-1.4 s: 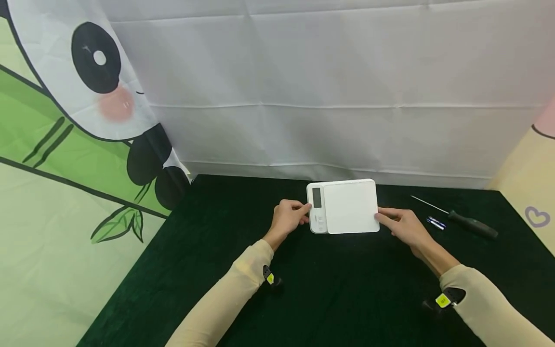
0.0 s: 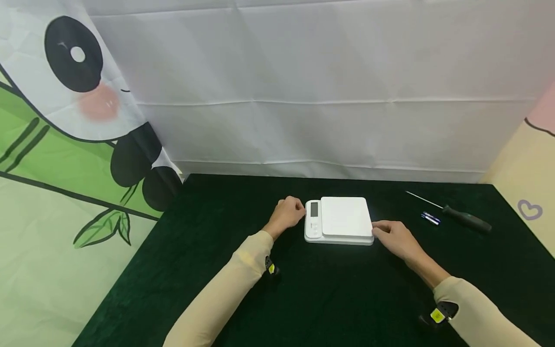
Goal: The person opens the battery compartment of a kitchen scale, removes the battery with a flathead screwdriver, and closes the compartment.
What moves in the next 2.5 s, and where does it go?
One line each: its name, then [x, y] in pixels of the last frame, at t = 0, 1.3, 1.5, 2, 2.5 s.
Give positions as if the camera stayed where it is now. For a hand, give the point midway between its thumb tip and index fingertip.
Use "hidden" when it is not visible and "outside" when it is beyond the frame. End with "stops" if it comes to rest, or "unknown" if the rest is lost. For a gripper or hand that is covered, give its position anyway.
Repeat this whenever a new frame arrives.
white digital kitchen scale: [339, 220] [338, 222] [337, 223] [334, 228] [333, 235]
left hand: [297, 211] [295, 210] [294, 215] [295, 226] [298, 234]
right hand: [363, 228] [362, 237] [360, 235] [352, 232] [349, 234]

